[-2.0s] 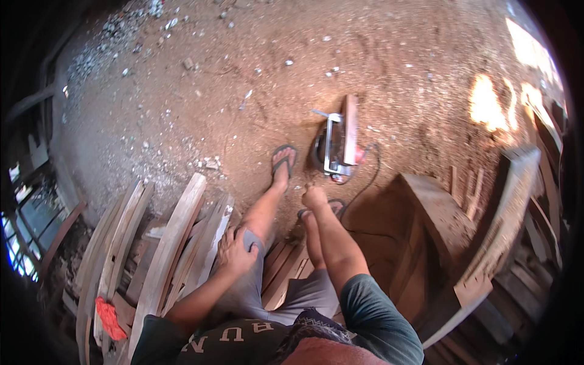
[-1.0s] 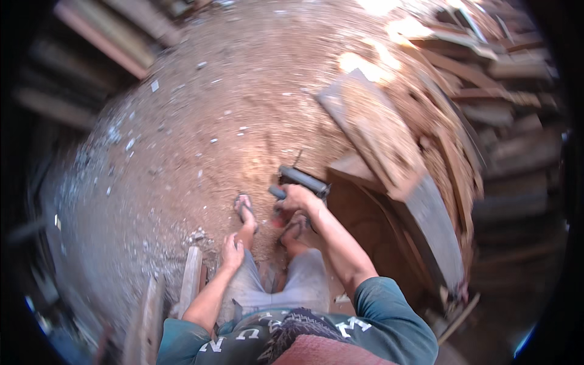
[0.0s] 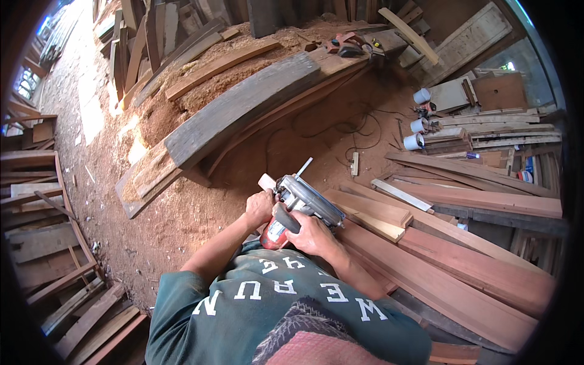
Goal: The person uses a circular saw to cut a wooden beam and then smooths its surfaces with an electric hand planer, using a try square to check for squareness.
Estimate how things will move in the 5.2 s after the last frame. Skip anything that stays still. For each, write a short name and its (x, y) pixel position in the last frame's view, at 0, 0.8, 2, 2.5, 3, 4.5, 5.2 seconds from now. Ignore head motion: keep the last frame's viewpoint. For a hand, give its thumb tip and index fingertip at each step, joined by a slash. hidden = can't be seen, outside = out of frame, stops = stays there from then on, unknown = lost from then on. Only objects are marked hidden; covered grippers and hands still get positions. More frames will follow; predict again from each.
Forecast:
red circular saw: (297, 214) (372, 146) (387, 55) (394, 53) (369, 64) (309, 78) (302, 71)
wooden saw guide with metal rod: (268, 185) (342, 131) (351, 62) (282, 43) (292, 40) stops
left hand: (281, 202)/(268, 199) (351, 151)/(343, 143) (355, 60)/(352, 68) (259, 36)/(263, 40) (239, 67)/(229, 71) (246, 91)/(236, 91) (245, 91)/(234, 91)
right hand: (287, 232)/(288, 217) (366, 164)/(367, 156) (396, 78)/(395, 76) (401, 75)/(401, 74) (375, 86)/(375, 84) (308, 99)/(313, 99) (300, 90)/(303, 89)

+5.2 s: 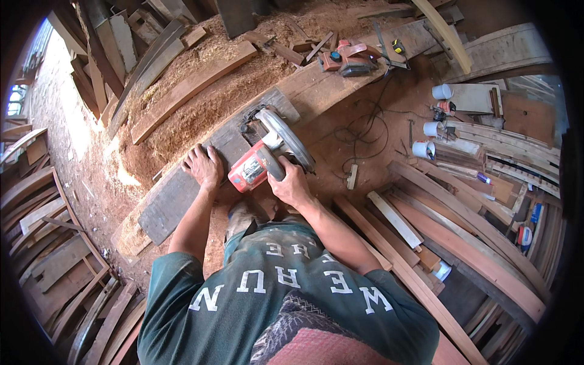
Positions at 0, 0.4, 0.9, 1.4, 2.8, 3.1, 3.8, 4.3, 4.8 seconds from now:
red circular saw: (271, 151) (268, 145) (262, 139) (256, 131) (271, 150) (312, 179) (343, 183) (335, 183) (333, 181)
grey weathered wooden beam: (215, 161) (215, 161) (215, 161) (215, 161) (215, 161) (215, 161) (233, 153) (213, 142) (224, 143)
left hand: (210, 148)/(198, 145) (208, 148)/(196, 146) (208, 148)/(197, 147) (208, 149)/(198, 146) (207, 148)/(198, 143) (226, 186)/(203, 149) (215, 183)/(217, 141) (204, 173)/(188, 148) (198, 161)/(193, 141)
right hand: (270, 171)/(275, 167) (263, 166)/(268, 160) (256, 158)/(262, 152) (250, 152)/(254, 143) (271, 173)/(275, 165) (314, 200)/(321, 188) (343, 199)/(348, 189) (334, 197)/(339, 186) (333, 197)/(339, 187)

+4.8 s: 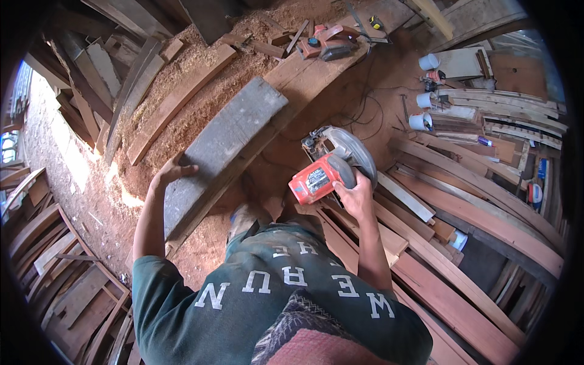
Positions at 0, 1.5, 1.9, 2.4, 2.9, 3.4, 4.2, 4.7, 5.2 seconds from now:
red circular saw: (333, 166) (281, 153) (280, 150) (273, 145) (262, 135) (257, 130) (249, 125) (243, 119) (236, 110)
grey weathered wooden beam: (219, 148) (198, 153) stops
left hand: (197, 170)/(189, 152) (193, 149)/(174, 148) (192, 150)/(173, 148) (197, 150)/(179, 148) (198, 153)/(180, 150) (199, 154)/(181, 150) (200, 153)/(182, 149) (207, 162)/(184, 148) (205, 154)/(182, 146)
right hand: (336, 182)/(340, 171) (258, 184)/(268, 171) (257, 182)/(266, 169) (260, 179)/(261, 160) (253, 167)/(257, 154) (244, 161)/(249, 146) (240, 153)/(244, 139) (235, 143)/(237, 133) (227, 126)/(227, 113)

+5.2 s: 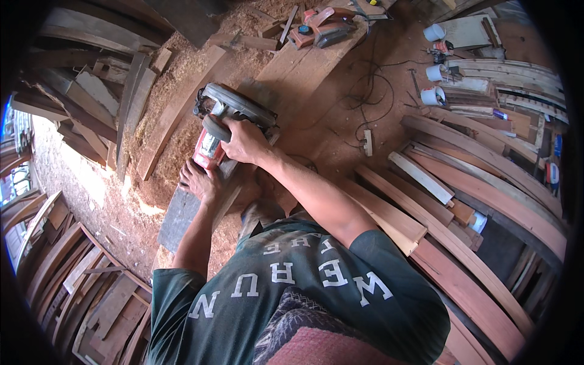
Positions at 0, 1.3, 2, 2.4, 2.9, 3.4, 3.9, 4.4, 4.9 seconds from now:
red circular saw: (230, 120) (454, 130) (458, 128) (461, 139) (465, 137) (460, 121) (460, 120) (463, 116) (415, 68)
beam offcut block: (259, 93) (361, 59) (390, 68) (437, 7) hidden hidden hidden hidden hidden
left hand: (210, 164)/(187, 159) (309, 46)/(330, 55) (349, 58)/(373, 66) outside/(423, 10) (402, 65)/(391, 71) (305, 96)/(294, 92) (317, 92)/(309, 87) (302, 88)/(288, 73) (291, 110)/(277, 89)
right hand: (224, 139)/(222, 125) (445, 143)/(447, 138) (448, 142)/(450, 139) (445, 150)/(446, 147) (451, 147)/(452, 145) (445, 131)/(446, 129) (447, 131)/(449, 128) (452, 128)/(456, 125) (405, 85)/(407, 83)

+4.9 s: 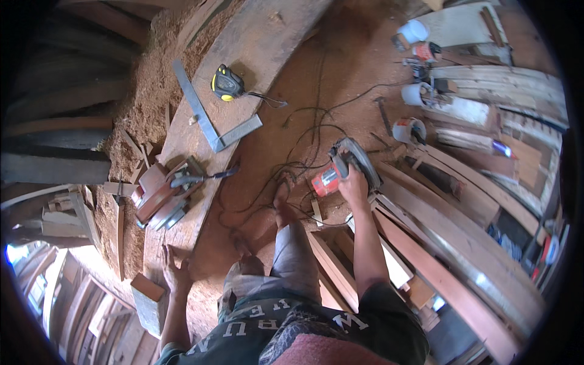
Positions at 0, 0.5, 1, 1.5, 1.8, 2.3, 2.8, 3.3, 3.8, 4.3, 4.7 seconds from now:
red circular saw: (347, 170) (339, 104) (329, 118) (321, 126) (321, 126) hidden hidden hidden hidden hidden hidden
grey weathered wooden beam: (150, 306) (150, 306) (150, 306) (150, 306) (150, 306) (150, 306) (148, 318) (164, 330) (163, 332) (149, 339) (153, 331)
small flat wooden block: hidden hidden hidden hidden hidden hidden hidden (160, 283) (149, 269) (140, 244) (140, 244)
left hand: (186, 261)/(167, 244) (185, 272)/(170, 263) (183, 281)/(171, 267) (192, 258)/(173, 243) (200, 251)/(180, 238) (201, 295)/(199, 289) (179, 291)/(179, 291) (194, 317)/(200, 303) (190, 310)/(207, 314) (193, 309)/(200, 293) (195, 302)/(197, 283)
right hand: (342, 176)/(348, 168) (329, 118)/(328, 112) (310, 142)/(314, 135) (278, 207)/(277, 202) (284, 227)/(284, 219) (156, 262)/(157, 240) (141, 254)/(146, 247) (177, 290)/(174, 274) (164, 273)/(157, 275) (182, 310)/(160, 294) (190, 313)/(163, 298)

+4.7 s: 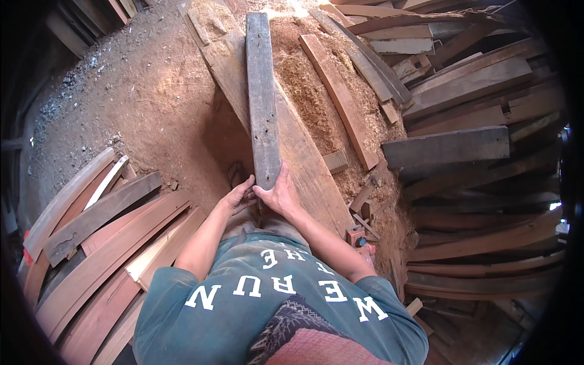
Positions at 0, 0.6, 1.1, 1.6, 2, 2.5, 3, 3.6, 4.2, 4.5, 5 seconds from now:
grey weathered wooden beam: (262, 100) (261, 101) (273, 137) (263, 139) (261, 122) (268, 131) (265, 135) (267, 108) (262, 108) (259, 101) (264, 111)
left hand: (250, 175)/(262, 180) (270, 177)/(255, 158) (278, 203)/(272, 194) (258, 205)/(257, 200) (266, 183)/(264, 185) (270, 191)/(269, 194) (256, 205)/(232, 192) (188, 130)/(174, 103) (248, 115)/(271, 91) (247, 107)/(270, 89) (248, 134)/(274, 111)
right hand: (257, 188)/(287, 160) (258, 189)/(287, 162) (294, 221)/(299, 194) (267, 213)/(283, 195) (282, 202)/(308, 177) (290, 212)/(313, 179) (293, 214)/(297, 194) (344, 178)/(359, 156) (318, 200)/(334, 174) (302, 205)/(323, 181) (334, 205)/(354, 191)

